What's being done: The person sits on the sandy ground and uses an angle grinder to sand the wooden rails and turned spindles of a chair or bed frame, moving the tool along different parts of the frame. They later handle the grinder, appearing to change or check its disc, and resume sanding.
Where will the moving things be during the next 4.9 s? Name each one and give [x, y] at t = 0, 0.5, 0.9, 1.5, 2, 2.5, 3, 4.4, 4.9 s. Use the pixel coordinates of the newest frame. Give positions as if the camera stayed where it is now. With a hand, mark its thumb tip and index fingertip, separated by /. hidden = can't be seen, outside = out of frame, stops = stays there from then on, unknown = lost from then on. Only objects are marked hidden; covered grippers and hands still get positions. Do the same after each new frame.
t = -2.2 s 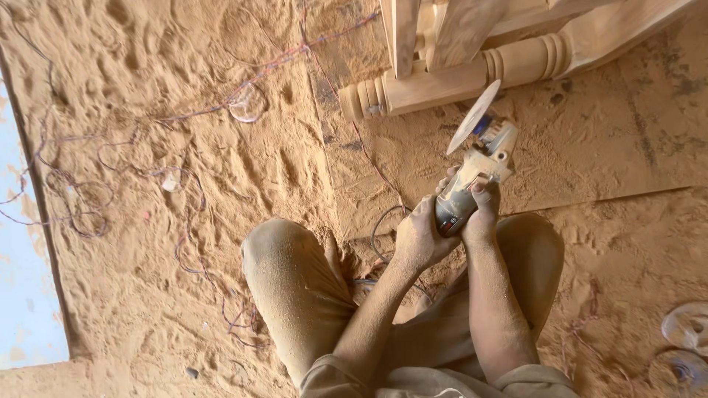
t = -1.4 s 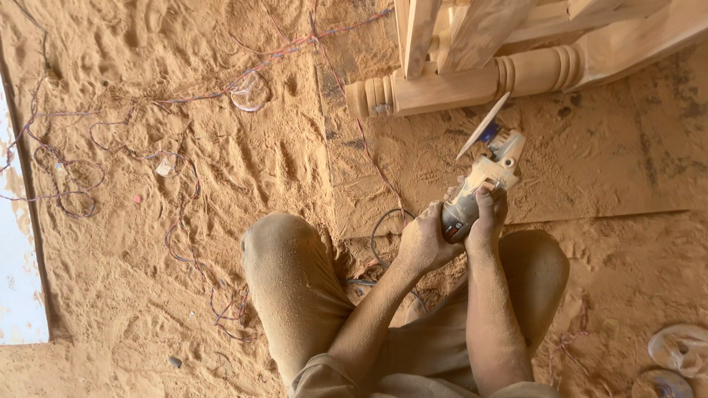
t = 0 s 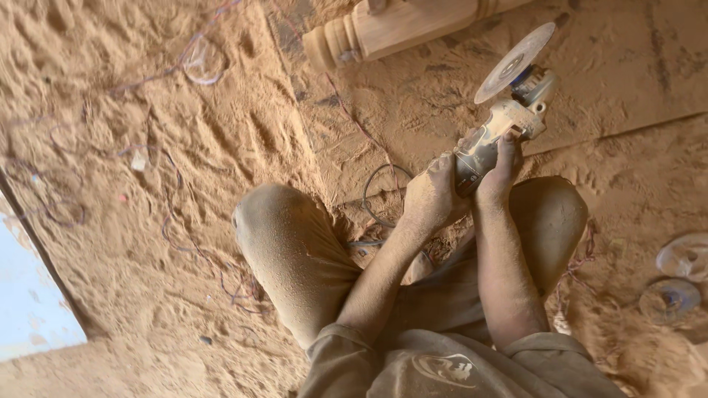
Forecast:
angle grinder with sanding disc: [504, 125] [517, 115] [475, 120] [420, 122] [428, 85] [423, 78] [392, 80] [386, 82] [369, 88]
left hand: [472, 189]/[450, 164] [467, 169]/[457, 149] [428, 192]/[420, 156] [382, 157]/[374, 131] [398, 120]/[391, 92] [390, 113]/[389, 77] [354, 117]/[357, 92] [355, 120]/[359, 83] [346, 112]/[338, 110]
right hand: [512, 135]/[496, 124] [523, 131]/[503, 121] [459, 143]/[466, 124] [401, 123]/[408, 110] [414, 75]/[423, 63] [412, 74]/[413, 65] [376, 78]/[390, 70] [373, 75]/[378, 69] [361, 83]/[369, 77]

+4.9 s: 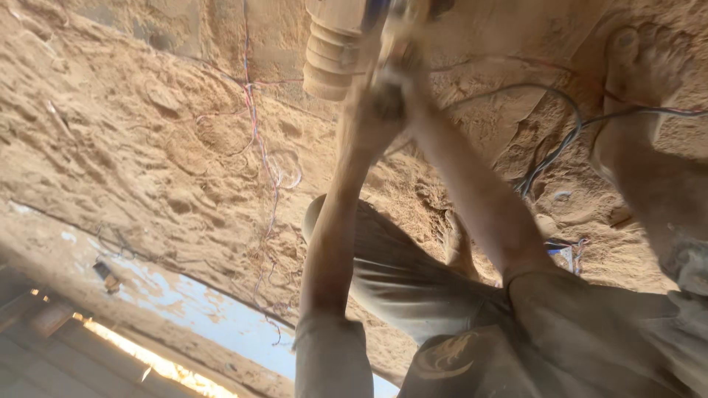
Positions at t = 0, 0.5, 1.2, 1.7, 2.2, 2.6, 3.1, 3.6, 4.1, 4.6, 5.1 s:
angle grinder with sanding disc: [398, 50] [404, 40] [388, 86] [433, 26] [416, 34] [392, 83] [408, 53] [412, 42] [384, 110] [430, 38] [426, 34]
left hand: [402, 93]/[394, 101] [421, 61]/[385, 28] [395, 135]/[377, 127] [443, 71]/[417, 47] [427, 69]/[398, 51] [394, 144]/[373, 127] [417, 114]/[383, 83] [418, 71]/[395, 50] [390, 163]/[366, 144] [434, 76]/[414, 53] [428, 58]/[402, 41]
right hand: [384, 59]/[388, 42] [391, 23]/[395, 6] [373, 115]/[372, 100] [420, 33]/[414, 23] [402, 25]/[394, 25] [369, 112]/[370, 93] [390, 76]/[392, 71] [397, 36]/[397, 24] [364, 140]/[364, 124] [418, 50]/[416, 26] unknown

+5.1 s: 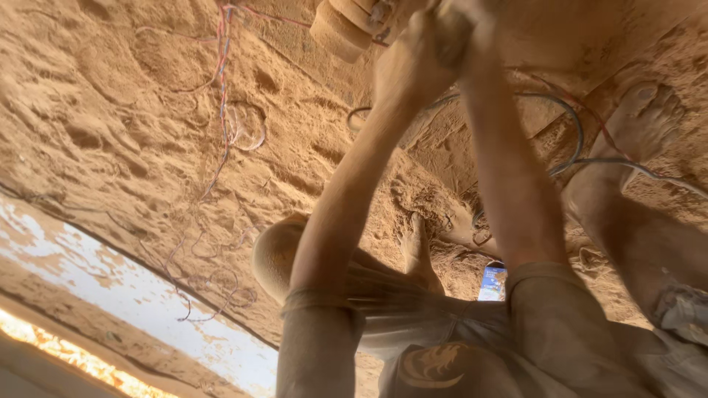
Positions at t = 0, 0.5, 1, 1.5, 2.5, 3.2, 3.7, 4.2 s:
angle grinder with sanding disc: [456, 20] [420, 43] outside [432, 34] [432, 20] [466, 9] [410, 62] [429, 61]
left hand: [449, 47]/[427, 18] [405, 102]/[385, 65] [473, 16]/outside [437, 74]/[422, 21] [420, 79]/[409, 28] [490, 5]/outside [413, 96]/[391, 63] [415, 126]/[388, 97]

